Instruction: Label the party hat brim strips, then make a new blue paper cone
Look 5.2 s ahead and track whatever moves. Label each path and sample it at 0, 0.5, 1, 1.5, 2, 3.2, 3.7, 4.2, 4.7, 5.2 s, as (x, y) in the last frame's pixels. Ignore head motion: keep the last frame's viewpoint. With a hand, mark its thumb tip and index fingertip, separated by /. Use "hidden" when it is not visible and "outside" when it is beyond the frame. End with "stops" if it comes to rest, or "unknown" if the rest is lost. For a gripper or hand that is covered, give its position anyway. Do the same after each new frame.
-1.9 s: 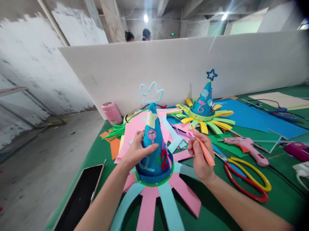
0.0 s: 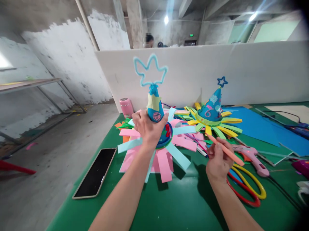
blue party hat with pink and light blue brim strips: (157, 123) (157, 132) (157, 132) (157, 132) (157, 132) (157, 132) (153, 133) (153, 107) (158, 132) (159, 134)
orange marker pen: (227, 151) (209, 152) (186, 161) (177, 165) (174, 168) (181, 135) (162, 125) (171, 96) (166, 122) (188, 143)
left hand: (168, 116)/(152, 114) (144, 146)/(147, 138) (161, 165)/(164, 157) (160, 171)/(164, 159) (162, 175)/(163, 158) (142, 172)/(150, 164) (136, 167)/(142, 160) (110, 161)/(113, 154) (130, 171)/(130, 171) unknown
right hand: (218, 144)/(217, 141) (201, 148)/(197, 147) (180, 159)/(177, 158) (170, 165)/(168, 167) (168, 169)/(165, 169) (169, 137)/(178, 126) (149, 128)/(163, 115) (154, 107)/(165, 82) (157, 129)/(160, 116) (184, 141)/(182, 135)

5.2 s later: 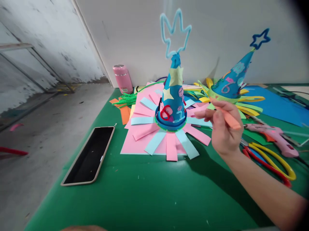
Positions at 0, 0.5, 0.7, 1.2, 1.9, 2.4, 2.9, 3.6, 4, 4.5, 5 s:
orange marker pen: (226, 115) (218, 123) (214, 125) (209, 128) (195, 133) (194, 133) (194, 133) (195, 133) (195, 133) stops
right hand: (216, 112)/(214, 103) (218, 122)/(209, 114) (214, 124)/(203, 120) (207, 127)/(198, 124) (188, 131)/(185, 134) stops

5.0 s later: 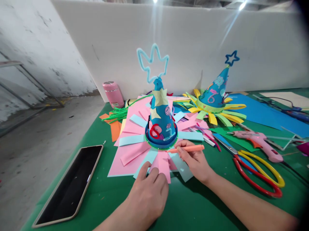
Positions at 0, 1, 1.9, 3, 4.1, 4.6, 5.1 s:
orange marker pen: (187, 149) (179, 154) (179, 154) (193, 147) (194, 155) (190, 159) (188, 158)
left hand: (164, 185)/(164, 185) (161, 183)/(165, 174) (161, 182)/(166, 173) (161, 182)/(165, 174) (185, 217)/(181, 184) (186, 207)/(178, 181) (185, 207)/(179, 183)
right hand: (178, 148)/(176, 149) (171, 155)/(170, 157) (170, 155)/(169, 157) (184, 146)/(181, 144) (185, 155)/(182, 154) (180, 159)/(179, 161) (179, 157)/(179, 162)

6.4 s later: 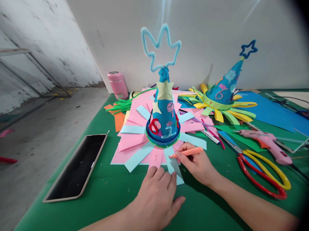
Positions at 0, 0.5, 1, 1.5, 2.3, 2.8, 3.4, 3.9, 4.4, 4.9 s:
blue party hat with pink and light blue brim strips: (164, 119) (164, 119) (164, 119) (164, 119) (157, 124) (157, 125) (157, 125) (157, 125) (156, 124) (160, 109)
orange marker pen: (187, 153) (190, 150) (189, 150) (201, 143) (202, 146) (189, 154) (187, 157) (209, 148) (168, 115) (179, 106)
left hand: (184, 197)/(179, 175) (183, 198)/(178, 176) (183, 198)/(179, 176) (183, 197)/(178, 176) (185, 194)/(179, 174) (187, 200)/(178, 176) (186, 200)/(177, 178) (185, 201)/(179, 177) (184, 201)/(178, 179) (182, 203)/(180, 182)
right hand: (178, 154)/(177, 156) (181, 150)/(180, 156) (179, 151)/(178, 156) (193, 141)/(193, 146) (193, 144)/(191, 146) (179, 156)/(180, 158) (177, 159)/(177, 164) (195, 141)/(190, 135) (152, 131)/(167, 99) (153, 116)/(173, 85)

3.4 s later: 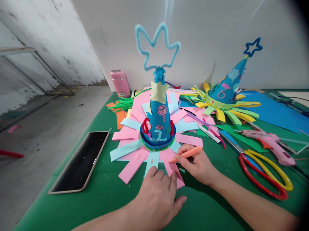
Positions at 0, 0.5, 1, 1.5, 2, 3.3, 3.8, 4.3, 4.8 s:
blue party hat with pink and light blue brim strips: (158, 123) (158, 123) (157, 122) (161, 106) (161, 118) stops
orange marker pen: (187, 155) (209, 146) (169, 113) (179, 104) (178, 114) (185, 151) stops
left hand: (185, 197)/(177, 175) (184, 197)/(178, 174) (183, 197)/(178, 176) (181, 199)/(180, 179) (179, 190)/(175, 167) stops
right hand: (177, 156)/(177, 162) (195, 139)/(191, 133) (153, 128)/(168, 97) (154, 113)/(174, 82) (163, 119)/(181, 94) (176, 151)/(175, 156) (176, 150)/(176, 157) (176, 149)/(174, 154) (175, 150)/(173, 154)

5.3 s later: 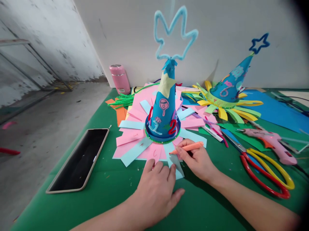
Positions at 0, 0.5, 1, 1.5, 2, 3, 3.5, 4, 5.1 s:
orange marker pen: (188, 148) (189, 148) (189, 147) (199, 142) (220, 139) (239, 139) (213, 152) (207, 143) (176, 140)
left hand: (183, 189)/(177, 167) (183, 189)/(176, 167) (183, 189)/(176, 167) (182, 189)/(175, 169) (168, 143)/(154, 121) unknown
right hand: (178, 149)/(177, 155) (179, 149)/(179, 154) (179, 148)/(178, 155) (190, 139)/(189, 145) (208, 131)/(207, 126) (227, 133)/(228, 126) (202, 149)/(192, 142) (196, 140)/(191, 138) (166, 142)/(166, 145)

